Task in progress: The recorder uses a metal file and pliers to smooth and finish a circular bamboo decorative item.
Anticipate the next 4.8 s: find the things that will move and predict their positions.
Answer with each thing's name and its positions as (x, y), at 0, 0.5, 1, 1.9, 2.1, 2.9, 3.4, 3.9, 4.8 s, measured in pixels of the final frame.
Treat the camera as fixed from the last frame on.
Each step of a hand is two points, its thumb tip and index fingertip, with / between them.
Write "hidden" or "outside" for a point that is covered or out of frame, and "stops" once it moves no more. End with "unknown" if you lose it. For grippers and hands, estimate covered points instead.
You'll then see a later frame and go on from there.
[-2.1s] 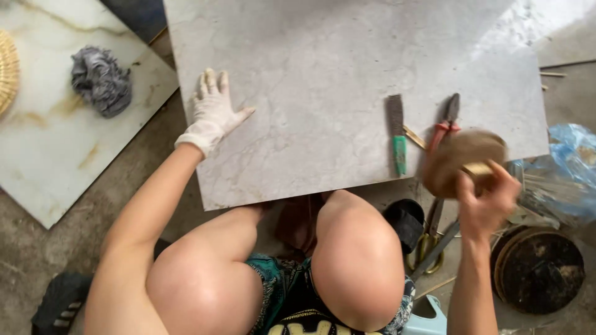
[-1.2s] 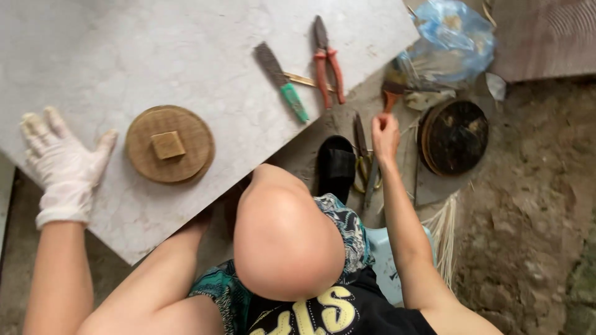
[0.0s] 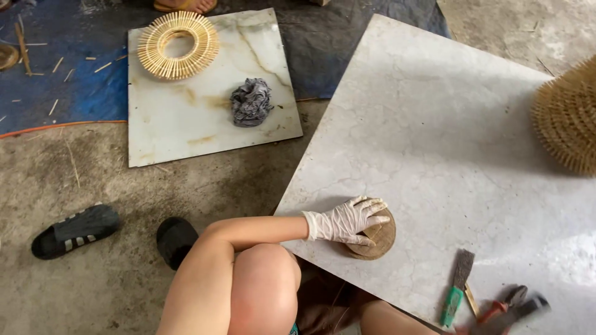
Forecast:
long flat metal file: hidden (442, 274) (466, 275) (458, 263) (460, 271) (445, 245) (427, 228) (430, 235) outside
crumpled grey rag: (250, 101) (250, 101) (250, 101) (250, 101) (250, 101) (228, 117) (208, 117) (301, 151) (301, 151)
woven bamboo spoke ring: hidden hidden hidden hidden hidden (268, 43) (268, 43) (258, 88) (413, 110)
left hand: (373, 245)/(388, 214) (387, 254)/(400, 217) (349, 143)/(354, 140) (214, 92)/(225, 102) (245, 102)/(248, 113) (219, 141)/(215, 139) (195, 147)/(181, 142) (234, 116)/(215, 127) (337, 119)/(342, 118)

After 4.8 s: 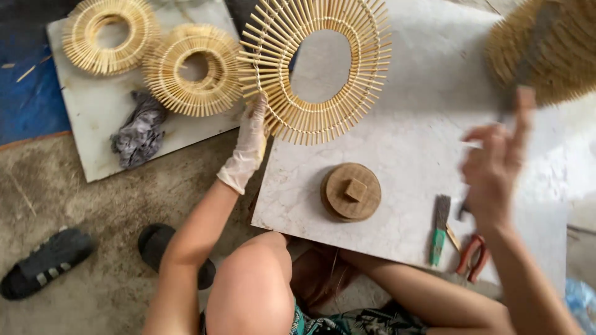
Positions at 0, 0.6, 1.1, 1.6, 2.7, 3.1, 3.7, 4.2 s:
long flat metal file: (510, 104) (371, 181) (364, 184) (393, 163) (396, 179) (388, 182) (386, 203) (398, 169)
woven bamboo spoke ring: (319, 66) (403, 117) (414, 124) (428, 120) (401, 109) (400, 116) (394, 122) (387, 117)
left hand: (262, 99)/(271, 98) (318, 134)/(327, 130) (326, 133)/(336, 130) (327, 142)/(329, 131) (319, 129)/(324, 121) (314, 136)/(320, 126) (313, 141)/(318, 133) (334, 137)/(314, 88)
right hand: (481, 133)/(518, 96) (365, 185)/(370, 162) (381, 178)/(387, 156) (395, 161)/(396, 138) (387, 184)/(391, 160) (381, 189)/(382, 166) (386, 195)/(386, 170) (399, 171)/(402, 141)

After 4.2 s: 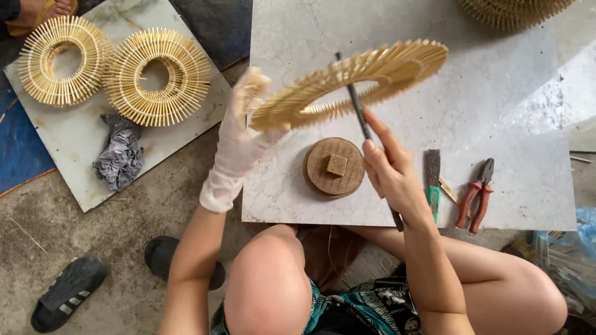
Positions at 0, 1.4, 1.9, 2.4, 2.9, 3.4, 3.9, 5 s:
long flat metal file: (369, 141) (336, 160) (373, 148) (356, 162) (337, 165) (359, 137) (425, 127) (346, 168)
woven bamboo spoke ring: (346, 90) (340, 93) (331, 93) (338, 99) (347, 99) (366, 74) (308, 74) (342, 97)
left hand: (292, 125)/(260, 78) (290, 131)/(294, 125) (289, 130)/(293, 122) (291, 129)/(293, 123) (300, 133)/(301, 125) (300, 128)/(293, 109) (274, 121)/(272, 111) (298, 133)/(297, 122)
right hand: (369, 143)/(367, 112) (358, 153)/(356, 129) (357, 155)/(358, 133) (347, 165)/(344, 142) (346, 160)/(339, 144) (360, 139)/(359, 110) (395, 135)/(404, 108) (346, 162)/(337, 145)

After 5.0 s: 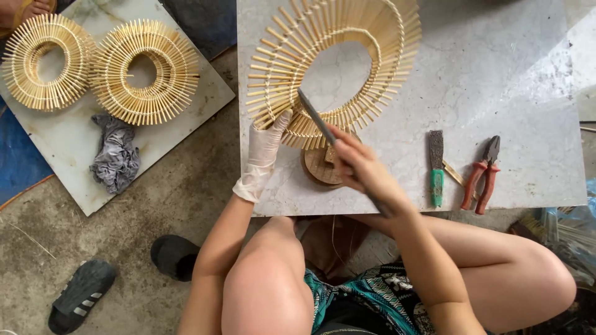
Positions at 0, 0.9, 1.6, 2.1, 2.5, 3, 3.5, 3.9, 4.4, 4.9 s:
long flat metal file: (343, 152) (346, 151) (383, 124) (359, 141) (375, 127) (396, 117) (396, 142) (349, 139) (372, 146) (370, 140)
woven bamboo spoke ring: (335, 73) (330, 74) (329, 68) (336, 64) (330, 66) (384, 88) (319, 47) (323, 64) (330, 64) (346, 81)
left hand: (289, 116)/(287, 105) (279, 110)/(276, 96) (282, 109)/(280, 94) (289, 107)/(288, 93) (283, 109)/(282, 94) (281, 123)/(237, 63) (275, 101)/(275, 91) (275, 105)/(277, 97) (276, 106)/(276, 93) (287, 105)/(291, 97)
right hand: (342, 146)/(332, 127) (356, 140)/(350, 113) (369, 134)/(359, 110) (352, 142)/(344, 117) (365, 137)/(357, 115) (401, 114)/(391, 85) (393, 130)/(394, 97) (348, 141)/(344, 114) (358, 138)/(355, 115) (359, 143)/(350, 120)

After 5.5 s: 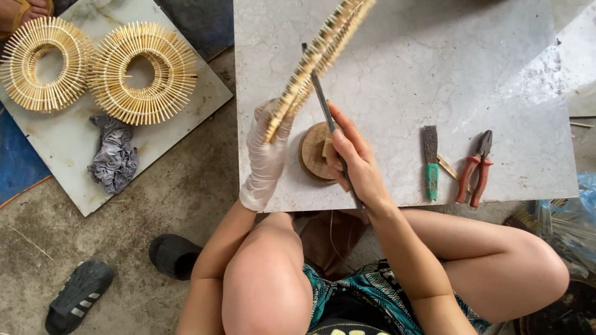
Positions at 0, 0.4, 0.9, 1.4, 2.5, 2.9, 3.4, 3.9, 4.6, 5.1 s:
long flat metal file: (332, 126) (329, 152) (355, 135) (338, 151) (377, 123) (350, 133) (353, 145) (334, 158) (343, 164) (384, 147)
woven bamboo spoke ring: (319, 61) (325, 64) (322, 70) (331, 75) (357, 79) (336, 56) (314, 73) (331, 86) (326, 86) (324, 80)
left hand: (292, 118)/(288, 102) (272, 110)/(272, 98) (275, 115)/(282, 107) (278, 113)/(283, 105) (287, 131)/(263, 90) (288, 116)/(282, 93) (268, 116)/(268, 106) (280, 130)/(281, 122) (278, 123)/(279, 114) (276, 120)/(277, 109)
right hand: (340, 135)/(332, 105) (328, 158)/(323, 131) (349, 136)/(341, 114) (340, 149)/(335, 126) (380, 116)/(372, 90) (349, 128)/(344, 96) (349, 137)/(331, 117) (370, 140)/(374, 117) (341, 159)/(334, 139) (359, 147)/(359, 120)

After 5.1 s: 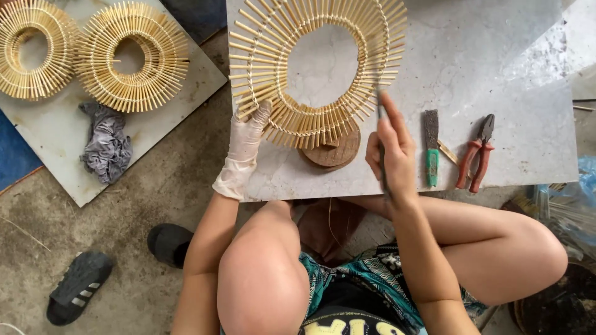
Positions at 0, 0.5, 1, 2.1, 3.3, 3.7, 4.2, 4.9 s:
long flat metal file: (384, 135) (352, 147) (351, 144) (355, 133) (331, 149) (361, 136) (359, 148) (334, 150)
woven bamboo spoke ring: (320, 65) (325, 71) (353, 67) (319, 63) (310, 66) (314, 66) (321, 66) (330, 68)
left hand: (271, 110)/(272, 97) (271, 108)/(273, 97) (295, 124)/(297, 106) (280, 116)/(284, 107) (252, 108)/(257, 102) (255, 111)/(260, 103) (260, 109)/(265, 102) (267, 110)/(273, 101)
right hand: (358, 136)/(358, 108) (346, 143)/(333, 122) (353, 130)/(335, 106) (346, 130)/(332, 109) (325, 149)/(316, 119) (351, 138)/(330, 117) (362, 137)/(354, 104) (333, 147)/(321, 123)

